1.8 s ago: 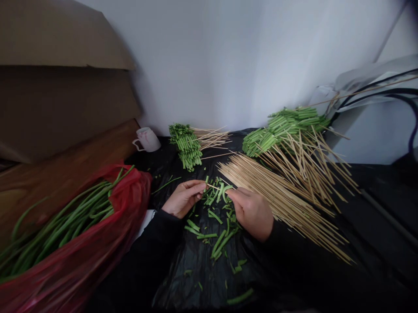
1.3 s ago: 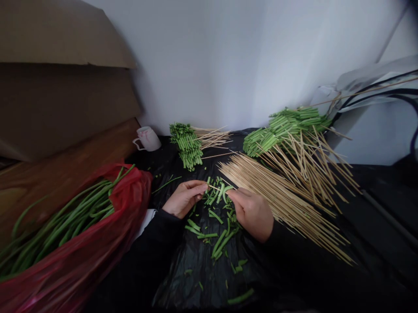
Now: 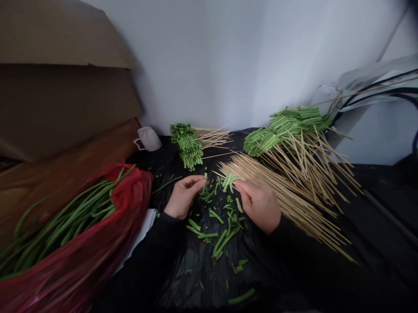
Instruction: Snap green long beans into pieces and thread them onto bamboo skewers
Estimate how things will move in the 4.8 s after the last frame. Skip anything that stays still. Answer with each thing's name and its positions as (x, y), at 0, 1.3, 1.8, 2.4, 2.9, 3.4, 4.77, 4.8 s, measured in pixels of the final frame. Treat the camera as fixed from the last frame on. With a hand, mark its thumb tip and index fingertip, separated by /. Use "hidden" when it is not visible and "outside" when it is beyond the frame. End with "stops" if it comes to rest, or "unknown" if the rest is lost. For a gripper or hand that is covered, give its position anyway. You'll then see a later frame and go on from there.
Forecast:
bamboo skewer with bean pieces: (229, 180) (224, 188) (224, 189) (224, 191) (226, 185) (228, 182) (223, 190) (223, 190)
green bean piece: (226, 180) (221, 187) (221, 188) hidden hidden hidden hidden hidden
green bean piece: (206, 178) (205, 182) (206, 183) (210, 187) (218, 185) (220, 182) hidden hidden
green bean piece: (216, 216) (216, 216) (216, 216) (216, 216) (216, 216) (216, 215) (204, 183) (204, 183)
left hand: (209, 181)/(207, 180) (209, 182)/(208, 180) (209, 183)/(208, 181) (216, 187)/(214, 186) (216, 189)/(216, 186) (219, 221)/(221, 217) (206, 184)/(206, 181) (206, 184)/(207, 181)
right hand: (241, 187)/(232, 185) (236, 195)/(227, 193) (234, 195)/(226, 194) (233, 196)/(225, 196) (237, 191)/(228, 190) (239, 189)/(231, 189) (234, 196)/(225, 194) (234, 196)/(225, 195)

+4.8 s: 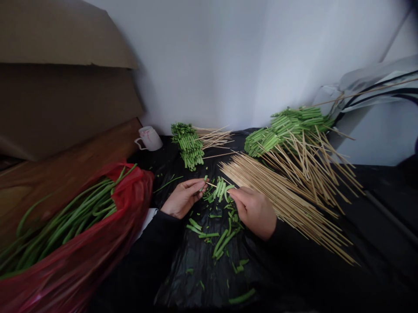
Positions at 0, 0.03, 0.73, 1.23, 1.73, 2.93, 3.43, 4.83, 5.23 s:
bamboo skewer with bean pieces: (223, 190) (223, 190) (224, 192) (223, 191) (223, 192) (222, 189) (230, 180) stops
green bean piece: (204, 183) (204, 183) (208, 185) (207, 184) (208, 185) (213, 189) hidden hidden hidden
green bean piece: (221, 241) (221, 241) (221, 241) (221, 241) (221, 241) (221, 241) (221, 241) (223, 224) (212, 192)
left hand: (207, 183)/(207, 180) (207, 183)/(207, 180) (212, 185)/(209, 183) (210, 185)/(207, 183) (211, 187)/(209, 185) (215, 188)/(214, 188) (221, 194)/(220, 196) (224, 226)/(222, 224) (214, 198)/(213, 192)
right hand: (234, 196)/(226, 194) (234, 196)/(226, 195) (234, 197)/(227, 197) (234, 197)/(227, 198) (234, 198)/(226, 198) (233, 195)/(225, 196) (241, 187)/(233, 187) stops

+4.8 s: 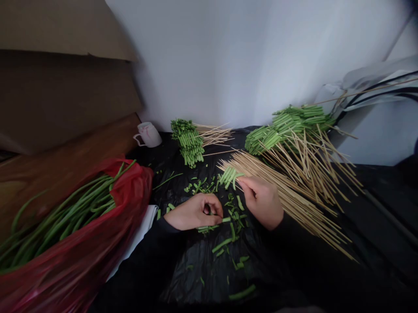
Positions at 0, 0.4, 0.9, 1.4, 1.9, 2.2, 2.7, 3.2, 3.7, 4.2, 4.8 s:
bamboo skewer with bean pieces: (231, 177) (231, 176) (224, 186) (223, 187) (223, 187) (222, 189) (222, 188) (220, 190) (230, 176) stops
green bean piece: (224, 221) (212, 189) (199, 177) (203, 178) (204, 181) (206, 182) (206, 181) (211, 190) hidden hidden hidden
green bean piece: (222, 244) (222, 244) (222, 244) (222, 244) (222, 244) (222, 244) (222, 244) (222, 244) (222, 244) (228, 240) (211, 188)
left hand: (224, 223)/(222, 221) (215, 195)/(214, 189) (201, 179)/(201, 169) (205, 182)/(203, 174) (207, 183)/(204, 176) (209, 185)/(206, 179) (208, 183)/(205, 180) (213, 189)/(209, 186) (226, 214)/(215, 212) (231, 241)/(229, 239) (213, 188)/(211, 181)
right hand: (243, 183)/(235, 182) (243, 183)/(235, 181) (235, 191)/(228, 191) (234, 192)/(227, 192) (235, 193)/(227, 193) (234, 195)/(227, 197) (234, 194)/(227, 195) (232, 197)/(224, 199) (243, 184)/(235, 184) stops

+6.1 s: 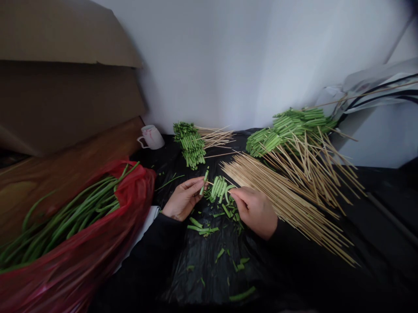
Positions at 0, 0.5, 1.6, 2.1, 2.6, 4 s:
bamboo skewer with bean pieces: (222, 189) (222, 190) (221, 191) (230, 174) (228, 175) (221, 188)
green bean piece: (204, 181) (206, 183) (210, 190) hidden hidden hidden
green bean piece: (227, 210) (227, 210) (227, 210) (227, 210) (227, 209) (205, 180)
left hand: (207, 183)/(206, 179) (209, 184)/(207, 181) (214, 187)/(213, 186) (224, 198)/(225, 196) (225, 209)/(226, 210) (207, 182)/(206, 179)
right hand: (235, 195)/(227, 196) (235, 196)/(227, 198) (234, 197)/(226, 198) (246, 182)/(238, 182) (244, 184)/(237, 183) (235, 195)/(227, 195)

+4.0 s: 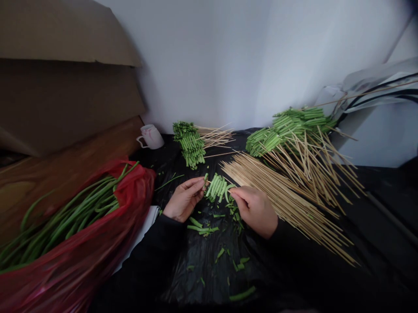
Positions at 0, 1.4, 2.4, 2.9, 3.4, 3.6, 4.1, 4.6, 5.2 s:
bamboo skewer with bean pieces: (221, 188) (221, 191) (236, 167) (236, 167) (221, 184) (221, 186) (220, 189) stops
green bean piece: (205, 180) (210, 188) hidden hidden hidden hidden hidden hidden hidden
green bean piece: hidden hidden (242, 205) (223, 185) (203, 179) (205, 179) (206, 181) (208, 185) (208, 185)
left hand: (207, 182)/(205, 179) (211, 187)/(209, 186) (239, 203)/(246, 204) (222, 190)/(223, 186) (206, 181)/(206, 177) (207, 182)/(207, 178) (208, 183)/(207, 179) stops
right hand: (235, 194)/(227, 195) (234, 196)/(227, 199) (251, 177)/(243, 175) (250, 177)/(243, 176) (236, 191)/(229, 192) (235, 193)/(228, 193) (235, 194)/(227, 194) stops

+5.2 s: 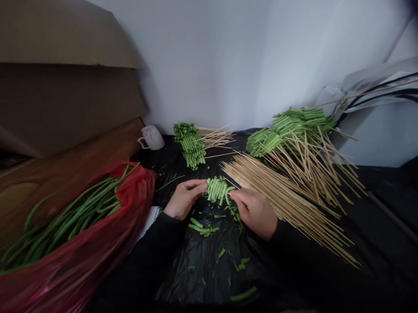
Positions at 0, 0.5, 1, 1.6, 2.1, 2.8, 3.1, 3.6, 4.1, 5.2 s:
bamboo skewer with bean pieces: (220, 190) (220, 190) (220, 187) (222, 182) (221, 187) (220, 189) (220, 190) (219, 187) (215, 186) (214, 187)
green bean piece: (197, 223) (197, 223) (197, 223) (198, 175) (207, 180) (207, 183) (208, 184) (208, 182) hidden hidden
left hand: (210, 185)/(208, 182) (211, 186)/(209, 183) (195, 222)/(199, 220) (200, 181)/(201, 177) (206, 181)/(207, 176) (208, 182)/(207, 180) (210, 183)/(207, 181) (209, 181)/(207, 179) (205, 179)/(202, 179) (204, 179)/(204, 179)

